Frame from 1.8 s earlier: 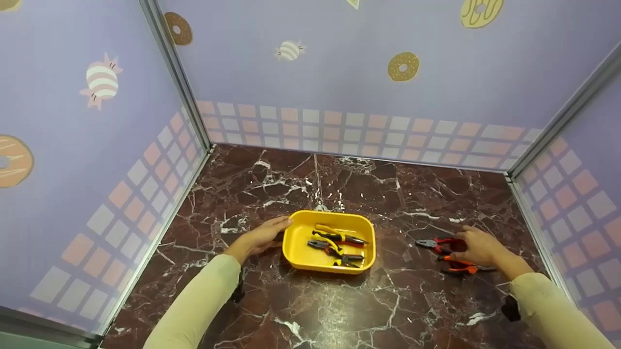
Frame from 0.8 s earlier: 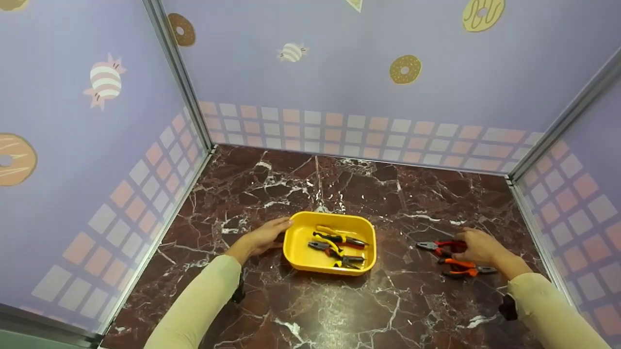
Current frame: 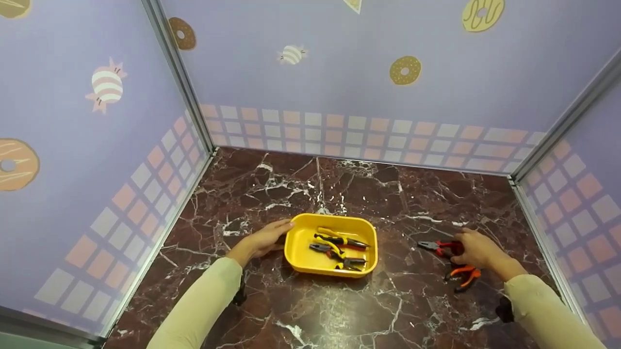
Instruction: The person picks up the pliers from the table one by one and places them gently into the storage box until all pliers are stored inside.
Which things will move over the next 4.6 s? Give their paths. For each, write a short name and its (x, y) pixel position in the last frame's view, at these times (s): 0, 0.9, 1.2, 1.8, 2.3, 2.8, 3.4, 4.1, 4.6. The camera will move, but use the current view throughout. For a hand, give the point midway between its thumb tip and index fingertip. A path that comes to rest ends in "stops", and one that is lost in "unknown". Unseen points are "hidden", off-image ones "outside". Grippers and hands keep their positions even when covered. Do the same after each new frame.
red and black pliers: (441, 248) (437, 242) (435, 241) (431, 239) (423, 232) (411, 229) (402, 230) (391, 231) (382, 232)
right hand: (448, 246) (448, 246) (445, 240) (440, 237) (431, 233) (418, 229) (409, 229) (400, 229) (389, 229)

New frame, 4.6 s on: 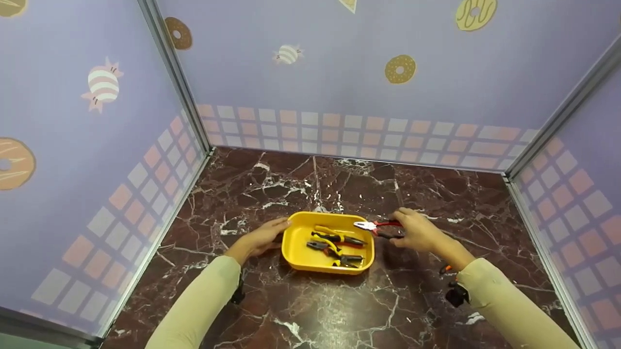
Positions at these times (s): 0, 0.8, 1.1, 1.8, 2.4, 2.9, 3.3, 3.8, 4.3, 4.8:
red and black pliers: (378, 229) (372, 231) (372, 231) (368, 233) (368, 232) (368, 231) (366, 233) (354, 235) (345, 238) (335, 242)
left hand: (291, 217) (291, 216) (290, 216) (291, 217) (292, 215) (294, 215) (297, 211) stops
right hand: (385, 226) (380, 231) (377, 231) (372, 232) (372, 231) (371, 232) (371, 233) (362, 234) (353, 236) (342, 239)

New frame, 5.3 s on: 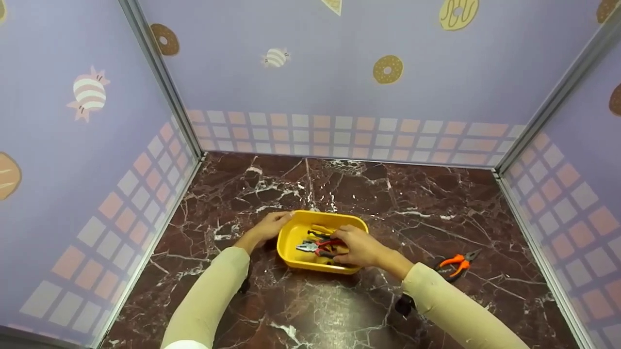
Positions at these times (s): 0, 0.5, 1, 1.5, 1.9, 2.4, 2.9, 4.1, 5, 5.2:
right hand: (328, 245) (324, 248) (325, 250) (325, 251) (327, 250) (337, 247) (353, 239) (393, 232) (414, 236) (417, 239)

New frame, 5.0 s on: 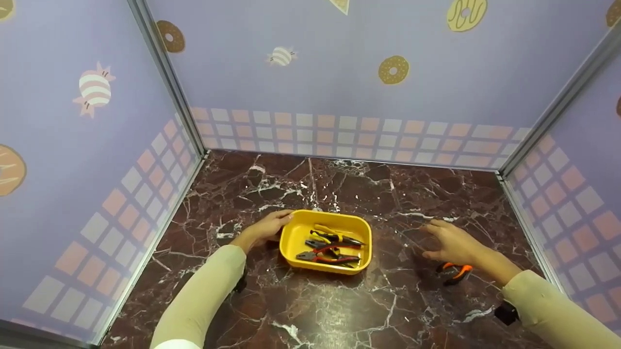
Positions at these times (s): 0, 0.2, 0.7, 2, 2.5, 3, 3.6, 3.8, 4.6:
orange and black pliers: (459, 270) (459, 270) (459, 270) (459, 270) (457, 266) (458, 266) (456, 264) (455, 264) (439, 250)
right hand: (417, 238) (421, 241) (425, 245) (446, 261) (450, 266) (452, 266) (455, 262) (455, 262) (440, 251)

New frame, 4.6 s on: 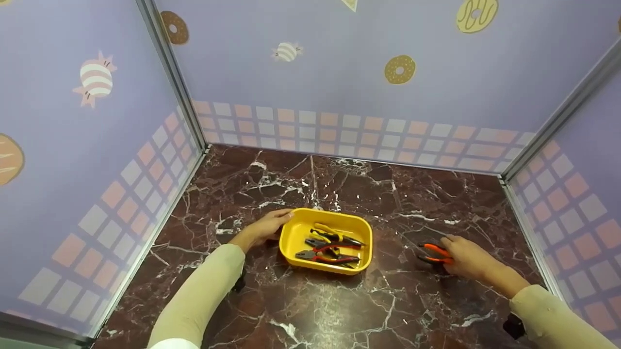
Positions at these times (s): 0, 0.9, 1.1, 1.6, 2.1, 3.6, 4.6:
orange and black pliers: (442, 255) (419, 248) (414, 245) (402, 241) (393, 241) (365, 239) (351, 230)
right hand: (441, 255) (416, 248) (413, 245) (400, 241) (391, 242) (359, 238) (346, 228)

